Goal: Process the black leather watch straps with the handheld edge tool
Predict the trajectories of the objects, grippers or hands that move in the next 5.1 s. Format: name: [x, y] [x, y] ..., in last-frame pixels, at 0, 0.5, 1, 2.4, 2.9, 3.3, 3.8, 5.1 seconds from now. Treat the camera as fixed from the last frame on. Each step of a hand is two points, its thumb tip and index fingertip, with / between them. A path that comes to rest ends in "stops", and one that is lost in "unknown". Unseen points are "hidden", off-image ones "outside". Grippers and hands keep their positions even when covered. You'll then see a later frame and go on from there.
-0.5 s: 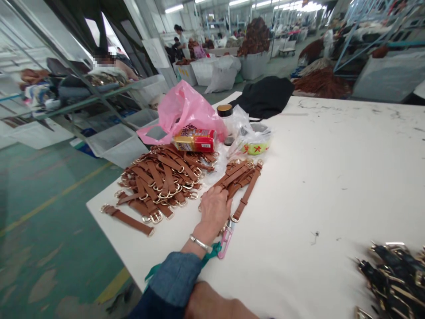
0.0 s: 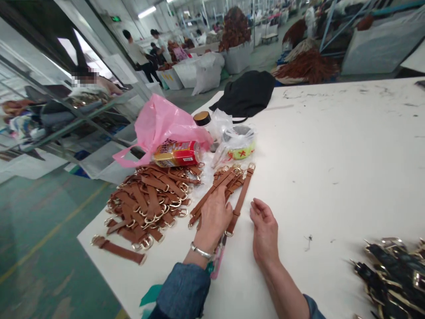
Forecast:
bundle of brown leather straps: [222, 191] [221, 199] [220, 194] [249, 217] [248, 219] [248, 219] [246, 221] [246, 216]
left hand: [225, 203]/[225, 191] [248, 218]/[251, 209] [230, 208]/[229, 207] [228, 209]/[223, 205] [221, 211]/[219, 209] [230, 213]/[232, 213] [216, 212]/[216, 207] [233, 215]/[232, 224]
right hand: [251, 213]/[254, 202] [256, 205]/[256, 197] [247, 207]/[245, 203] [245, 207]/[241, 207] [243, 209]/[241, 210] [239, 213]/[238, 210] [239, 211]/[241, 210] [240, 214]/[240, 207]

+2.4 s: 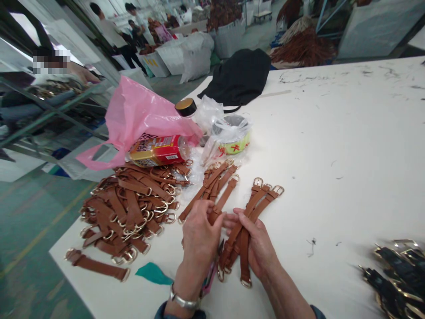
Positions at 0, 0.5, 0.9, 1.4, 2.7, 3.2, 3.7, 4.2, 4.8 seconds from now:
left hand: [221, 213]/[215, 208] [214, 214]/[211, 212] [223, 219]/[226, 218] [208, 217]/[207, 211] [226, 222]/[225, 232] [204, 208]/[202, 206] [199, 204]/[199, 196] [216, 208]/[215, 202] [203, 209]/[200, 203]
right hand: [240, 212]/[236, 210] [238, 214]/[236, 214] [234, 220]/[232, 215] [234, 218]/[235, 214] [234, 222]/[235, 211] stops

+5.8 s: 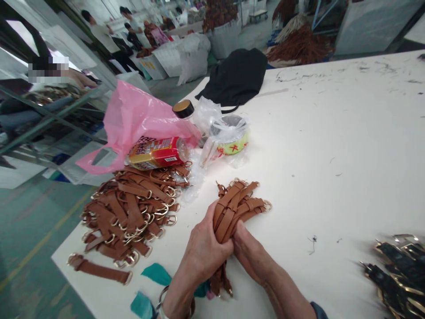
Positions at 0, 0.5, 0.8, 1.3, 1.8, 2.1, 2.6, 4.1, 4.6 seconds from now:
bundle of brown leather straps: [226, 223] [203, 186] [204, 191] [202, 199] stops
pile of black leather straps: [397, 276] [397, 276] [397, 276] [397, 276] [397, 276] [397, 276] [397, 276] [397, 276] [397, 258]
left hand: [230, 234]/[222, 202] [198, 201]/[197, 174] [197, 206]/[193, 181] [213, 209]/[201, 187] outside/[230, 297] outside outside unknown
right hand: [238, 222]/[216, 214] [230, 220]/[222, 210] [220, 228]/[218, 215] [220, 229]/[221, 217] [220, 232]/[220, 219] [221, 237]/[221, 222] outside/[238, 277] outside outside

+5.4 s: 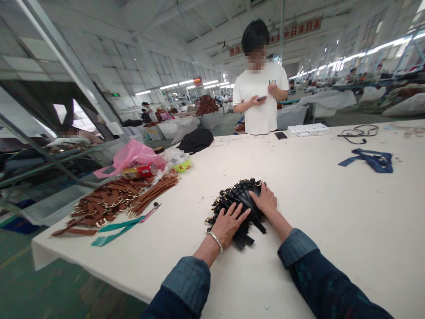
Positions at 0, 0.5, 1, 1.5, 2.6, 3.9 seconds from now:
pile of black leather straps: [239, 209] [239, 211] [245, 227] [244, 217] [240, 243] [240, 243]
left hand: [234, 233]/[251, 211] [245, 222]/[256, 208] [259, 239]/[266, 224] [258, 234]/[265, 221] outside outside
right hand: [251, 192]/[263, 183] [249, 193]/[254, 181] [253, 204]/[252, 190] [253, 201]/[253, 187] outside/[147, 292] [144, 293]/[135, 275]

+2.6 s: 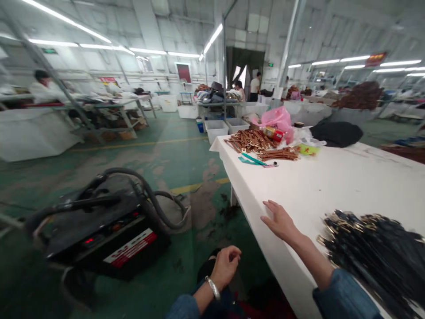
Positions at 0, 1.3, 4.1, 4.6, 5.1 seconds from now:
left hand: [242, 256]/[242, 255] [218, 280]/[214, 273] [192, 299]/[188, 300] [177, 281]/[174, 281] unknown
right hand: [264, 216]/[264, 202] [256, 200]/[255, 187] unknown

